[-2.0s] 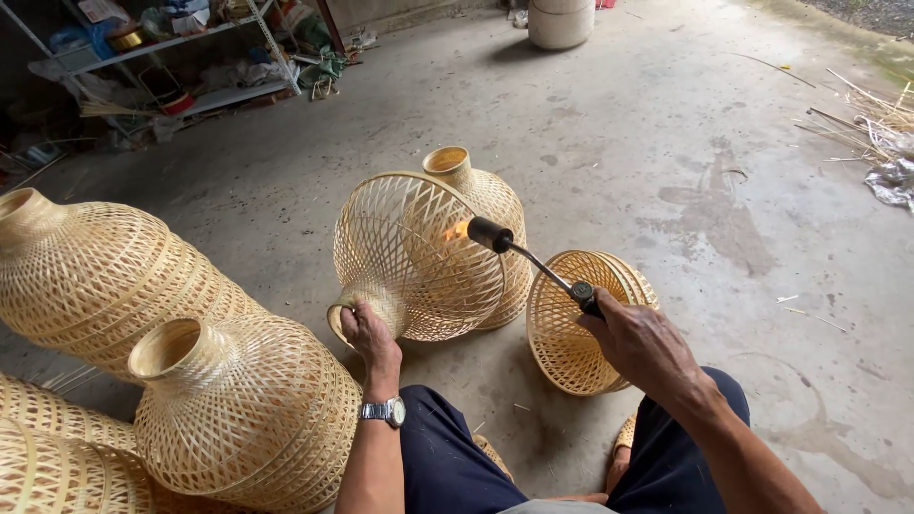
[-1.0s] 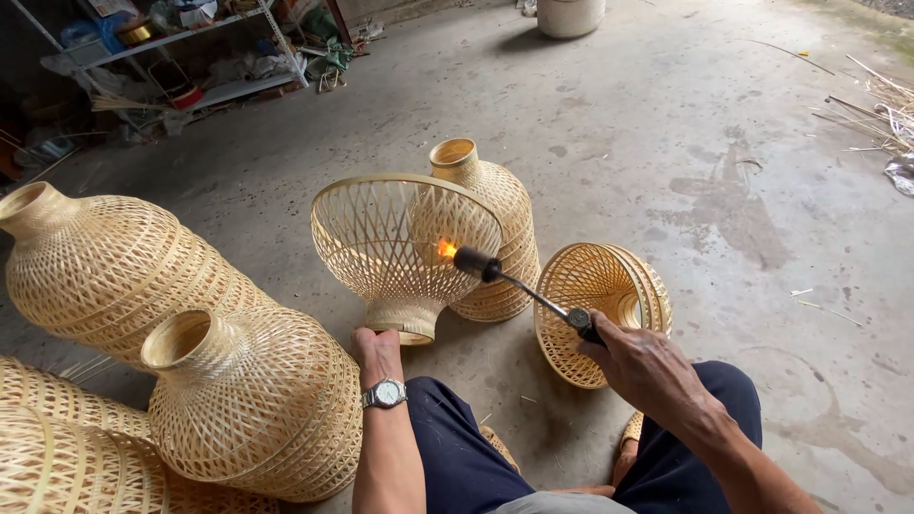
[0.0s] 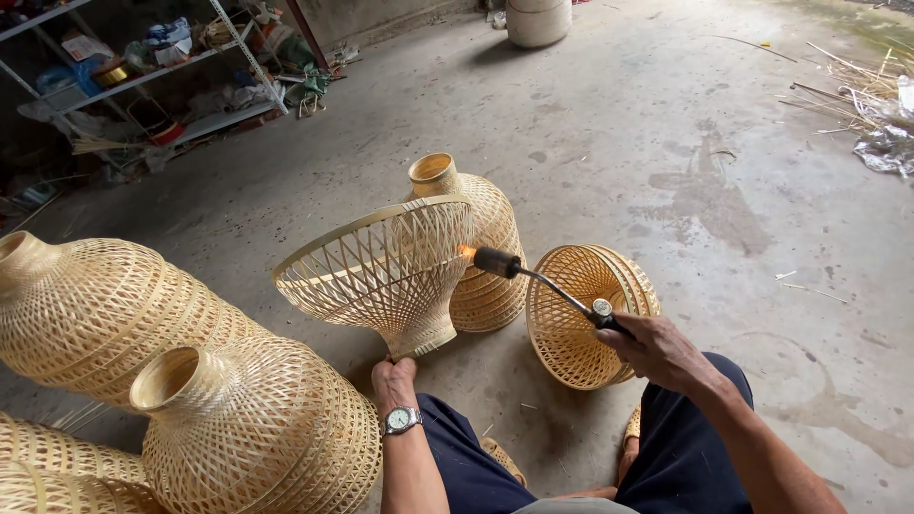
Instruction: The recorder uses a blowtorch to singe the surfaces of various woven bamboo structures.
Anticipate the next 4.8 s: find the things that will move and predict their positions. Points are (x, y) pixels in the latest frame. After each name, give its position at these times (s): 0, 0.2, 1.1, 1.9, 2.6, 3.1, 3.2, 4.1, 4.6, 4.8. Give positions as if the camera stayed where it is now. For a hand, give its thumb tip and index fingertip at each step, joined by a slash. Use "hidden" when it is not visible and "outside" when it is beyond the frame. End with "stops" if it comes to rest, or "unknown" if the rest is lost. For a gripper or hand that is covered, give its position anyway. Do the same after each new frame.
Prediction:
gas blowtorch with black nozzle: (563, 293) (554, 301) (555, 260) (575, 302) (643, 283) (592, 228) (570, 226) (558, 281) (613, 318) (620, 340)
woven bamboo lampshade: (386, 276) (387, 273) (394, 286) (376, 276) (410, 302) (447, 310) (455, 309) (455, 304) (425, 285) (416, 271)
left hand: (404, 356)/(400, 351) (399, 350)/(398, 342) (379, 357)/(380, 341) (385, 340)/(392, 329) (338, 321)/(354, 310) (355, 323)/(381, 315) (362, 324)/(387, 316) (367, 326)/(386, 321) (318, 299)/(341, 295) (305, 289)/(330, 300)
right hand: (602, 335)/(608, 342) (596, 337)/(602, 344) (594, 303)/(602, 314) (623, 336)/(642, 364) (683, 306)/(700, 342) (628, 258)/(641, 287) (611, 259)/(623, 284) (591, 321)/(605, 320) (657, 359)/(666, 355) (664, 375)/(673, 373)

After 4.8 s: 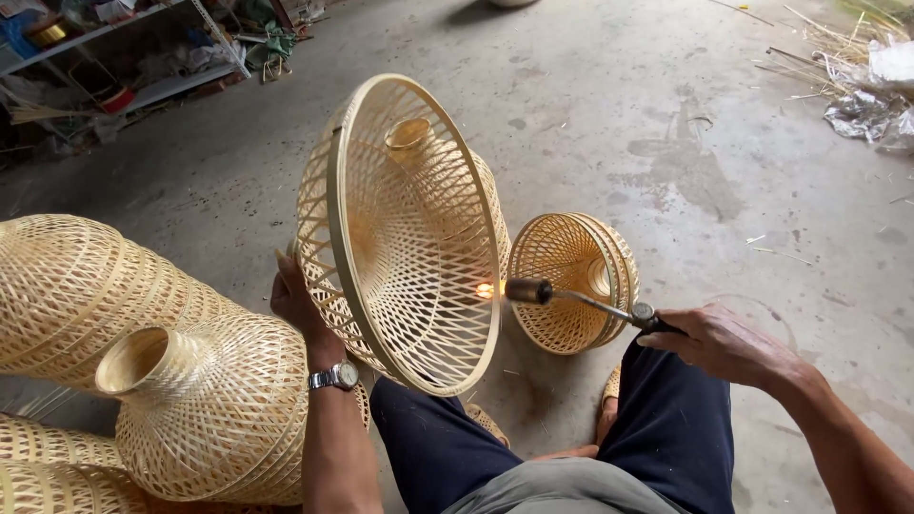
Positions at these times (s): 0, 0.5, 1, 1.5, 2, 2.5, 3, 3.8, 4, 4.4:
gas blowtorch with black nozzle: (603, 306) (559, 246) (602, 310) (592, 303) (600, 315) (578, 284) (546, 247) (603, 218) (607, 230) (607, 230)
woven bamboo lampshade: (397, 240) (424, 250) (363, 216) (369, 232) (369, 238) (432, 264) (495, 317) (511, 351) (510, 354) (530, 360)
left hand: (280, 259)/(307, 270) (307, 260)/(334, 268) (265, 284)/(289, 278) (272, 292)/(297, 289) (275, 294)/(304, 295) (340, 286)/(356, 291) (407, 304)/(418, 310) (436, 355)/(461, 353) (441, 356)/(464, 354) (410, 391)/(422, 357)
right hand: (645, 339)/(653, 337) (594, 290)/(600, 290) (648, 344)/(669, 354) (634, 336)/(636, 343) (654, 350)/(681, 373) (642, 315)/(659, 341) (581, 283)/(585, 291) (609, 276)/(631, 275) (617, 289)/(641, 281) (627, 289)/(647, 277)

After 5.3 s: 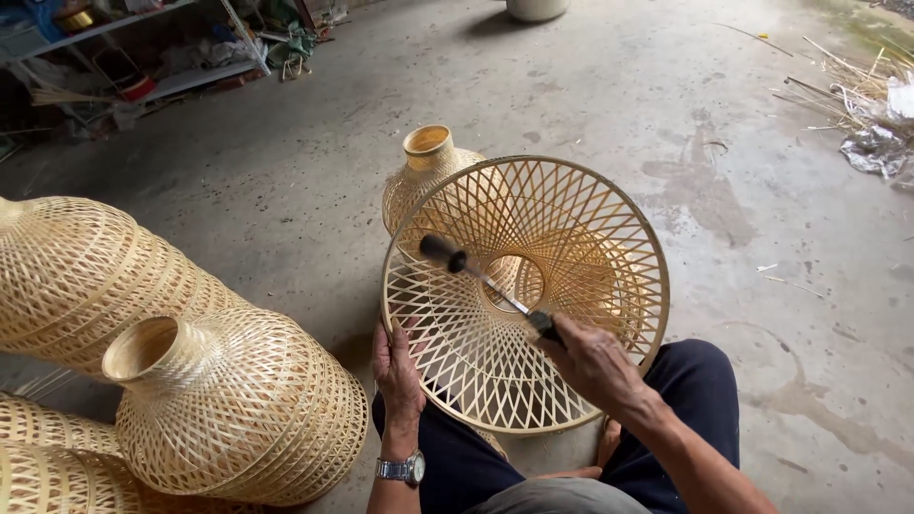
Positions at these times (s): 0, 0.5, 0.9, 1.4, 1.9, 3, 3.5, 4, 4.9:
gas blowtorch with black nozzle: (507, 297) (571, 270) (623, 302) (634, 315) (562, 305) (583, 368) (587, 348) (562, 327) (510, 308)
woven bamboo lampshade: (524, 294) (500, 281) (475, 267) (461, 263) (468, 244) (441, 168) (423, 181) (459, 208) (487, 205)
left hand: (397, 327)/(393, 304) (384, 330)/(377, 305) (377, 329)/(361, 304) (380, 330)/(355, 308) (379, 321)/(355, 297) (361, 265)/(339, 243) (348, 285)/(323, 265) (377, 291)/(353, 271) (355, 306)/(346, 283)
right hand: (543, 343)/(556, 343) (594, 327)/(608, 322) (643, 360)/(659, 356) (654, 374)/(669, 377) (598, 356)/(613, 351) (635, 422)/(630, 404) (632, 402)/(635, 388) (605, 362)/(622, 359) (561, 351)/(569, 360)

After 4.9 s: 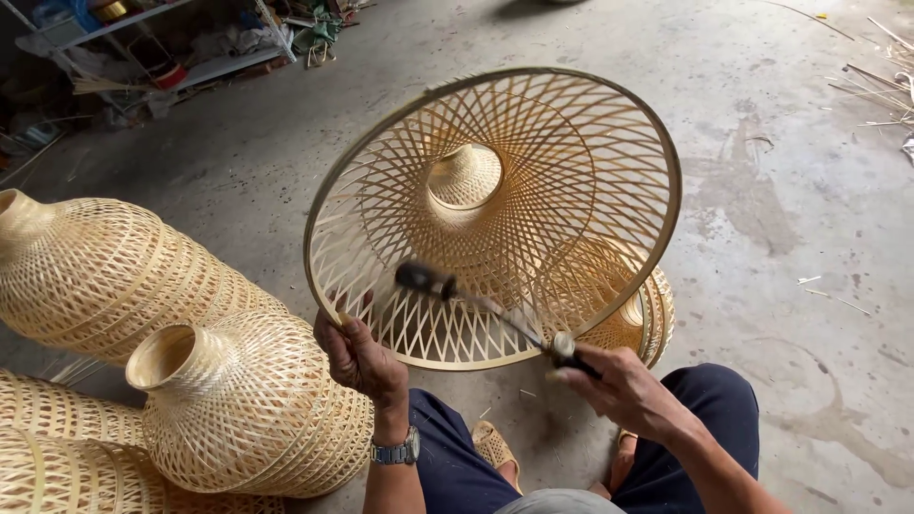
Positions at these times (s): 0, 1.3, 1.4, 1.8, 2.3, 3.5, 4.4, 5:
gas blowtorch with black nozzle: (511, 323) (624, 279) (613, 311) (535, 258) (569, 266) (516, 286) (529, 307) (512, 291)
woven bamboo lampshade: (490, 217) (470, 255) (459, 257) (473, 268) (463, 274) (427, 269) (428, 276) (438, 282)
left hand: (347, 319)/(339, 295) (364, 339)/(356, 319) (358, 343)/(348, 323) (371, 345)/(360, 326) (366, 348)/(356, 327) (354, 351)/(330, 337) stops
right hand: (562, 374)/(571, 381) (641, 352)/(643, 352) (639, 375)/(638, 365) (568, 324)/(569, 319) (598, 336)/(602, 334) (548, 336)/(563, 329) (560, 355)/(577, 357) (543, 331)/(556, 329)

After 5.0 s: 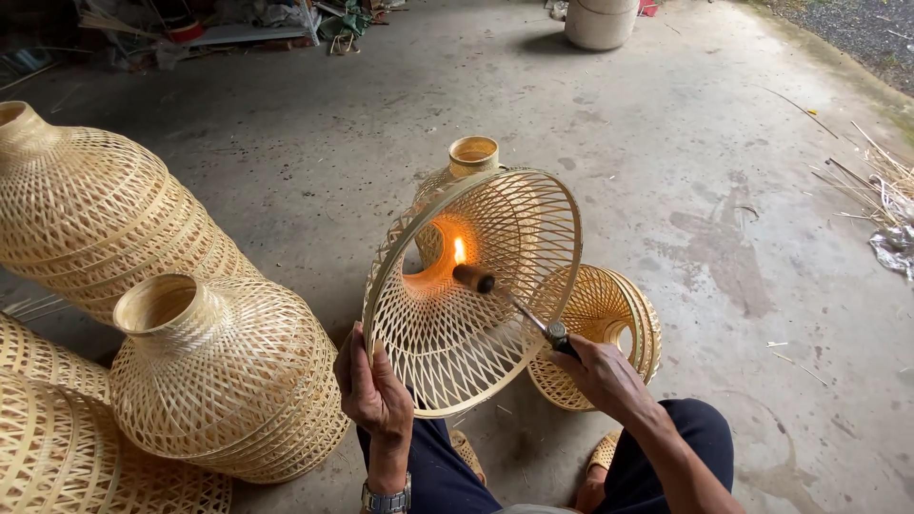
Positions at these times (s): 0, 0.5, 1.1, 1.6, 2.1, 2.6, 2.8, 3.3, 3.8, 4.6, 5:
gas blowtorch with black nozzle: (526, 311) (527, 317) (531, 309) (552, 302) (546, 331) (564, 326) (572, 278) (578, 297) (529, 327) (544, 304) (543, 295)
woven bamboo lampshade: (468, 290) (481, 299) (487, 289) (487, 281) (487, 286) (482, 288) (483, 290) (486, 291) (489, 291) (495, 304) (496, 306)
left hand: (378, 349)/(357, 329) (368, 350)/(353, 329) (354, 353)/(345, 328) (358, 350)/(350, 326) (360, 347)/(351, 324) (360, 345)/(350, 323) (362, 346)/(353, 323) (357, 345)/(353, 322) (358, 344)/(352, 321) (374, 348)/(360, 325) (368, 351)/(357, 328)
right hand: (552, 355)/(563, 355) (563, 356)/(579, 375) (562, 349)/(570, 370) (575, 355)/(583, 358) (573, 376)/(587, 376) (588, 376)/(602, 373) (593, 344)/(596, 343) (601, 367)/(603, 358) (566, 384)/(579, 386) (573, 363)/(590, 359) (574, 362)/(582, 357)

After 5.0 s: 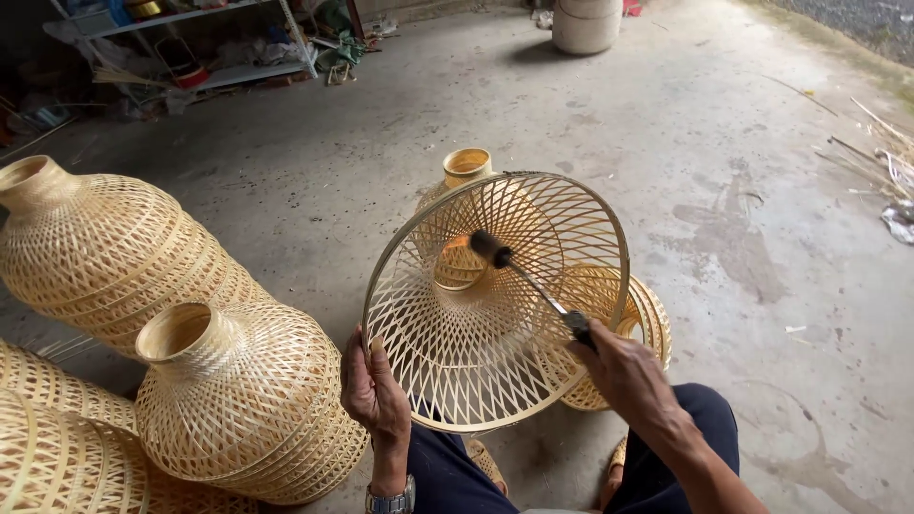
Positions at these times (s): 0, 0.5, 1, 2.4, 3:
gas blowtorch with black nozzle: (540, 288) (522, 361) (573, 253) (581, 274) (703, 257)
woven bamboo lampshade: (493, 300) (473, 281) (476, 290) (467, 294) (506, 300)
left hand: (375, 348)/(363, 327) (362, 336)/(350, 316) (365, 341)/(358, 320) (386, 313)/(374, 291) (370, 330)/(364, 307)
right hand: (574, 351)/(582, 346) (566, 407)/(580, 403) (604, 319)/(613, 312) (629, 342)/(629, 334) (684, 324)/(689, 330)

